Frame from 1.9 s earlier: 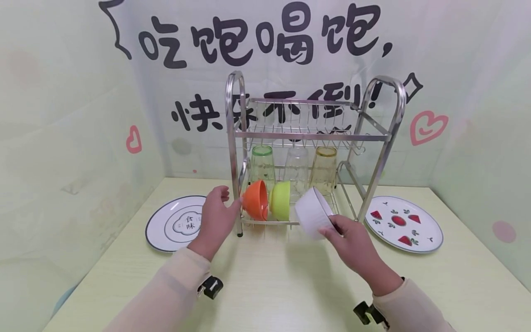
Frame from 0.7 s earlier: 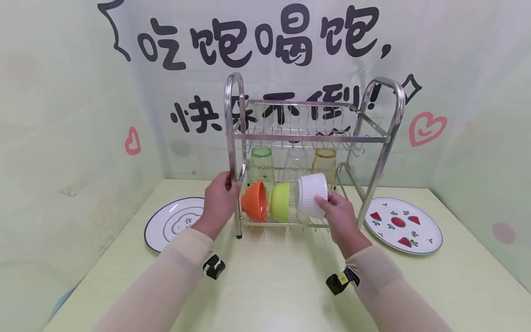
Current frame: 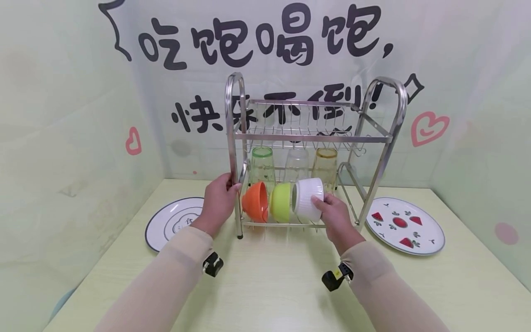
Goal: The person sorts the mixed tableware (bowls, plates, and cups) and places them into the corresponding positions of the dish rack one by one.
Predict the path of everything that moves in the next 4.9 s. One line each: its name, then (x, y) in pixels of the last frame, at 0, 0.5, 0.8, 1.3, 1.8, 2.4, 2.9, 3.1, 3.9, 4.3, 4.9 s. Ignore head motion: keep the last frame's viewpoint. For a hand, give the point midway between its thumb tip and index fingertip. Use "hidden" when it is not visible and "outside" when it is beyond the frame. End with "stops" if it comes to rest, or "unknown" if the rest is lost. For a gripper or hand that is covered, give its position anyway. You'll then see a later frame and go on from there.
left hand: (233, 183) (233, 184) (233, 184) (233, 185) (234, 184) (234, 185) (233, 185) (233, 184) (228, 189) (201, 192) (176, 199)
right hand: (305, 196) (302, 199) (299, 200) (300, 200) (301, 200) (303, 202) (304, 203) (307, 203) (318, 205) (319, 214) (317, 220)

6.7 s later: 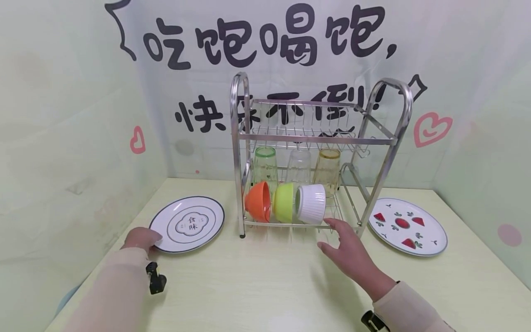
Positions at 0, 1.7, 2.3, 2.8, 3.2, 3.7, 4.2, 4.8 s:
white plate with dark rim and Chinese characters: (187, 224) (181, 208) (179, 193) (183, 186) (197, 186) (224, 194) (246, 198) (272, 205)
left hand: (150, 241) (142, 232) (144, 218) (147, 205) (155, 198) (176, 195) (197, 196) (220, 201)

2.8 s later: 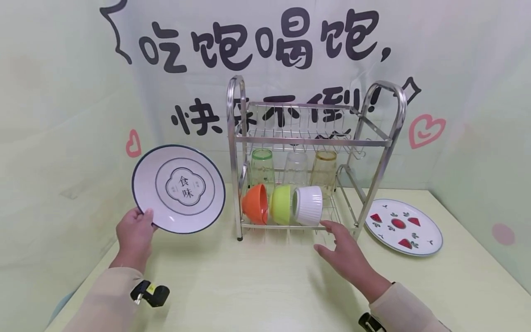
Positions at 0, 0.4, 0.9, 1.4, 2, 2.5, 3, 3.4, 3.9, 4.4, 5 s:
white plate with dark rim and Chinese characters: (180, 189) (194, 190) (221, 197) (243, 200) (269, 207) (285, 208) (290, 211) (295, 213) (302, 209) (319, 195) (345, 147)
left hand: (143, 209) (152, 202) (173, 198) (194, 199) (217, 204) (233, 205) (239, 208) (242, 207) (246, 201) (229, 189) (225, 180)

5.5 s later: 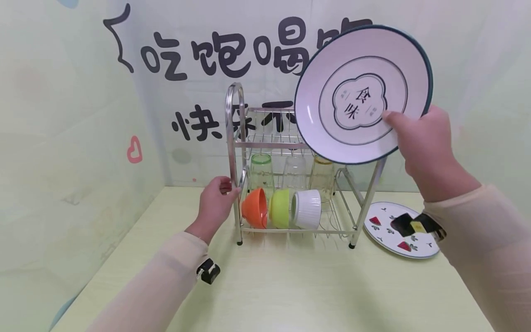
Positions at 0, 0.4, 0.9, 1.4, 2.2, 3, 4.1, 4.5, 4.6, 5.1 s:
white plate with dark rim and Chinese characters: (363, 96) (366, 72) (355, 72) (351, 84) (347, 99) (348, 108) (350, 110) (353, 109) stops
right hand: (380, 106) (379, 82) (366, 79) (361, 88) (353, 104) (353, 113) (351, 114) (353, 112) stops

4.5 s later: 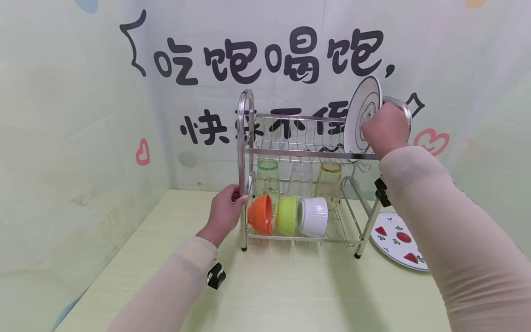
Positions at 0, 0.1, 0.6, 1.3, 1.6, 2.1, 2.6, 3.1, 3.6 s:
left hand: (240, 194) (240, 194) (240, 194) (240, 194) (239, 194) (239, 196) (235, 205) (238, 214) (243, 222)
right hand: (364, 120) (365, 119) (367, 121) (370, 119) (370, 120) (372, 128) (382, 147) (397, 173) (417, 197)

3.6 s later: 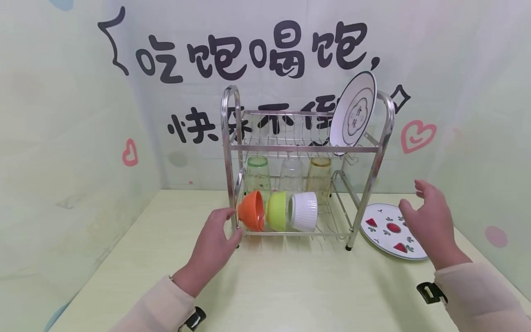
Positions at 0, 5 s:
left hand: (232, 220) (259, 247)

